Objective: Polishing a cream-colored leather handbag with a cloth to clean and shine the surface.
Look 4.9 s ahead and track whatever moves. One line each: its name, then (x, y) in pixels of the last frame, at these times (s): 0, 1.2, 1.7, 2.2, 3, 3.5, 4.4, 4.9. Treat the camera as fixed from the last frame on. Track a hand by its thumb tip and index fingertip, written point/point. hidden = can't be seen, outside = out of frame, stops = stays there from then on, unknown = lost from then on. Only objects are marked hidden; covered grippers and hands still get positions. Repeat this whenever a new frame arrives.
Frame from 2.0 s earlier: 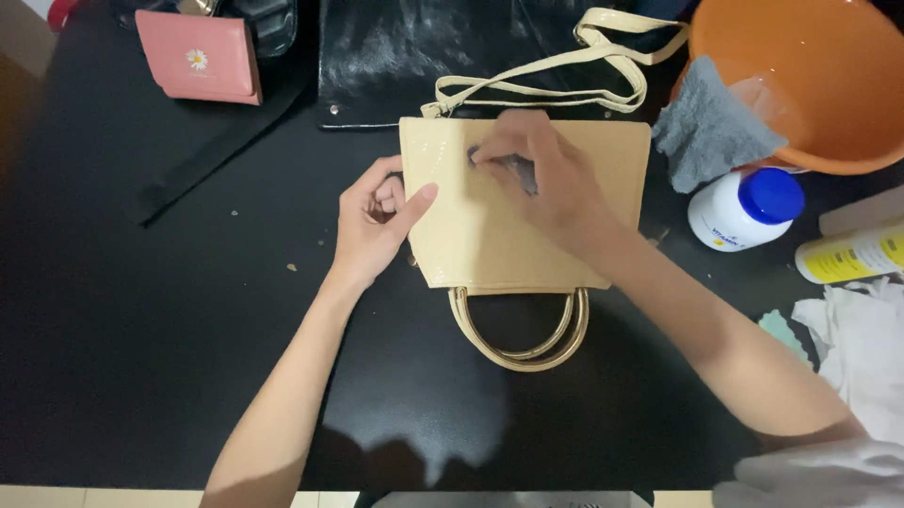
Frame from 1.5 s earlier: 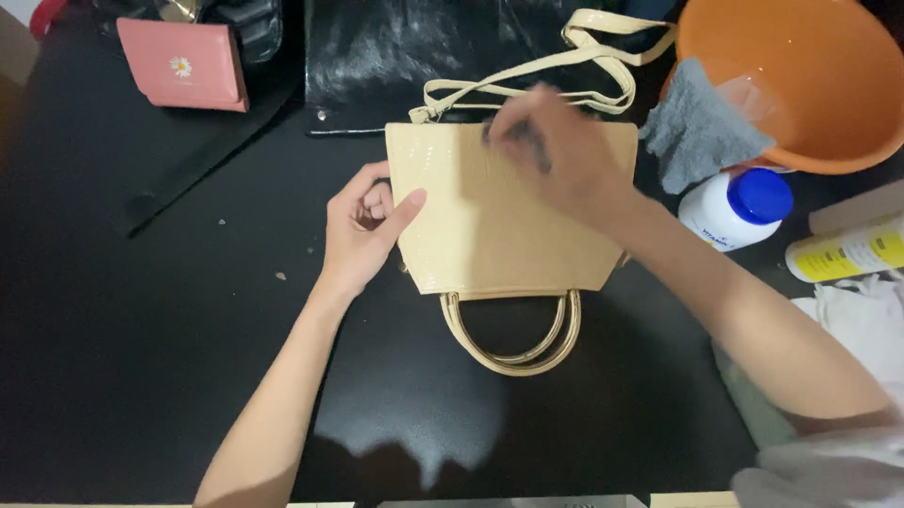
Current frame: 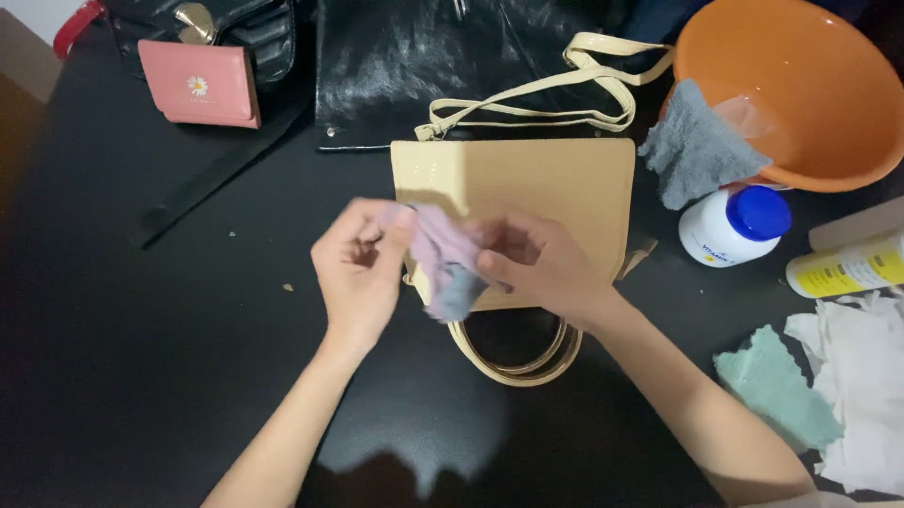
small gray and pink cloth: (444, 260) (432, 249) (480, 262) (485, 242) (472, 266) (489, 217) (480, 174) (501, 256)
left hand: (410, 217)/(414, 230) (355, 196)/(372, 211) (501, 317)/(501, 284) (458, 253)/(443, 206) (415, 204)/(404, 193) (418, 211)/(423, 207) stops
right hand: (469, 263)/(466, 224) (468, 289)/(460, 271) (526, 218)/(462, 266) (493, 242)/(487, 201) (492, 278)/(494, 257) (493, 236)/(515, 236) (488, 192)/(504, 205) (509, 278)/(528, 285)

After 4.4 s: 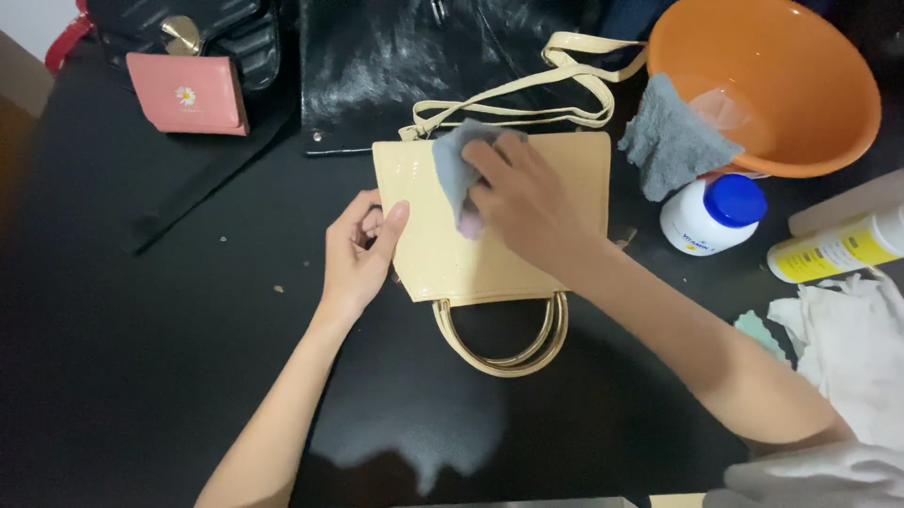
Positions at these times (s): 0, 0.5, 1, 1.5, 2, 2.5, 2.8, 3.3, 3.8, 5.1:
small gray and pink cloth: (463, 169) (487, 250) (496, 269) (500, 321) (533, 295) (532, 253) (589, 218) (560, 240) (533, 215) (498, 166)
right hand: (472, 187)/(488, 199) (496, 270)/(514, 276) (523, 284)/(522, 288) (526, 324)/(525, 331) (554, 296)/(540, 320) (587, 206)/(527, 249) (596, 244)/(585, 194) (567, 240)/(545, 242) (527, 250)/(528, 244) (494, 232)/(470, 218)

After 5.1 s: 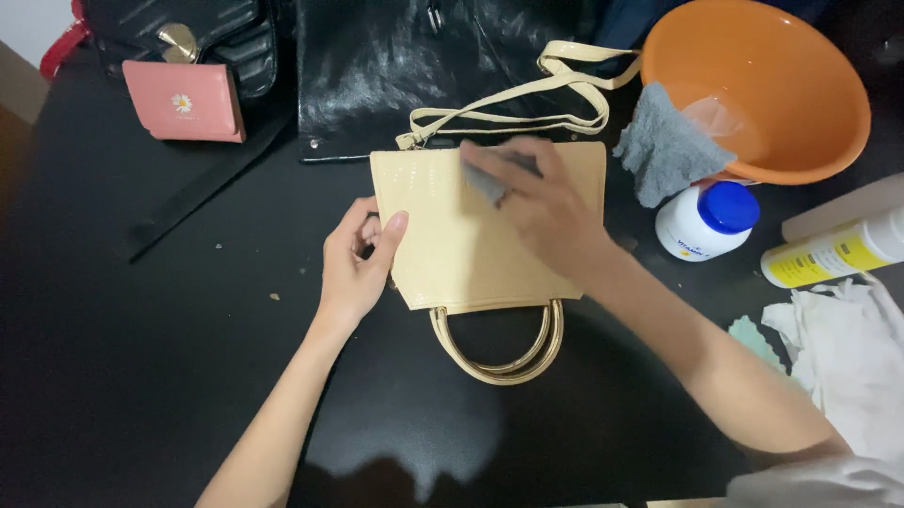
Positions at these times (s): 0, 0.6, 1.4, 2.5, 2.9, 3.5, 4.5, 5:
small gray and pink cloth: (494, 172) (519, 173) (494, 277) (510, 150) (508, 303) (546, 242) (498, 279) (498, 309)
left hand: (395, 217)/(399, 209) (401, 218)/(399, 209) (454, 263)/(383, 184) (452, 258)/(377, 173) stops
right hand: (490, 238)/(466, 225) (535, 194)/(533, 215) (522, 279)/(518, 289) (517, 178)/(526, 184) (528, 311)/(530, 320) (575, 256)/(548, 250) (526, 293)/(515, 302) (520, 304)/(510, 313)

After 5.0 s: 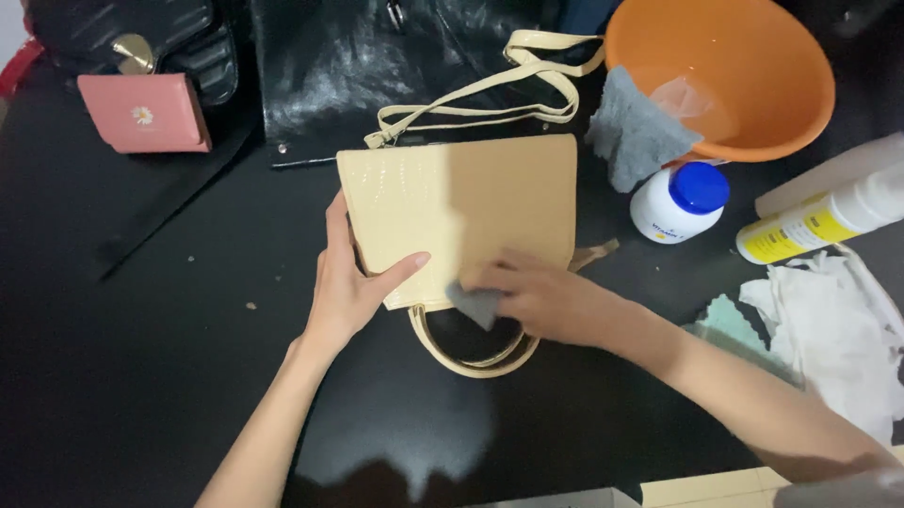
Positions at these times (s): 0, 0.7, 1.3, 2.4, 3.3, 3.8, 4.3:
small gray and pink cloth: (476, 302) (397, 177) (367, 167) (346, 142) (530, 123) (327, 184) (538, 147)
left hand: (423, 257)/(341, 178) (419, 258)/(341, 180) (410, 261)/(345, 186) (421, 258)/(341, 182) (427, 253)/(345, 186) (407, 257)/(346, 204) (425, 251)/(341, 180)
right hand: (497, 296)/(488, 306) (396, 199)/(417, 161) (376, 191)/(383, 149) (343, 151)/(352, 148) (521, 140)/(528, 122) (359, 172)/(384, 141) (525, 167)/(544, 142)

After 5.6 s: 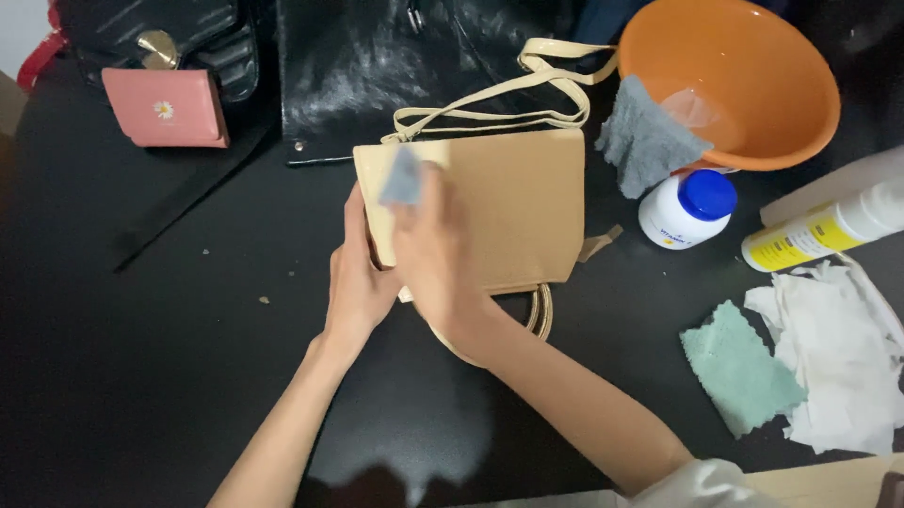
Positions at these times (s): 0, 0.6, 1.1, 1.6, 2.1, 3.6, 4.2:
small gray and pink cloth: (403, 181) (381, 199) (389, 191) (425, 189) (511, 179) (557, 188) (584, 180)
left hand: (412, 257)/(369, 193) (421, 256)/(363, 181) (424, 254)/(361, 182) (439, 249)/(362, 170) stops
right hand: (392, 203)/(407, 194) (393, 222)/(405, 184) (394, 218)/(415, 178) (427, 209)/(446, 183) (503, 202)/(526, 177) (535, 219)/(544, 209) (562, 215)/(567, 204)

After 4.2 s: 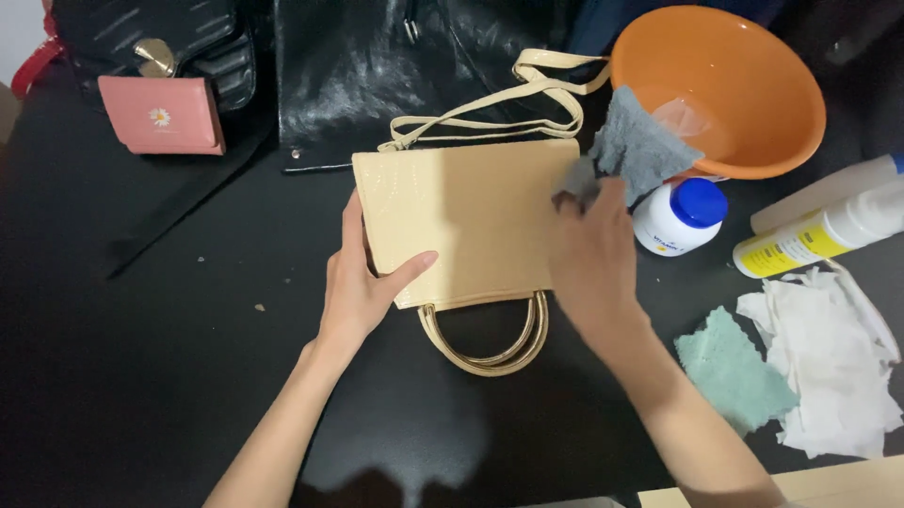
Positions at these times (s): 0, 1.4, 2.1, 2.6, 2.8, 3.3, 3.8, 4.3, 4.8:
small gray and pink cloth: (578, 183) (530, 202) (543, 204) (570, 195) (497, 229) (503, 217) (556, 210) (535, 231) (532, 227)
right hand: (557, 218)/(562, 207) (519, 226)/(539, 220) (534, 245)/(525, 229) (555, 236)/(549, 228) (517, 257)/(510, 247) (509, 251)/(500, 244) (541, 250)/(542, 231) (553, 266)/(529, 258) (552, 267)/(532, 262)

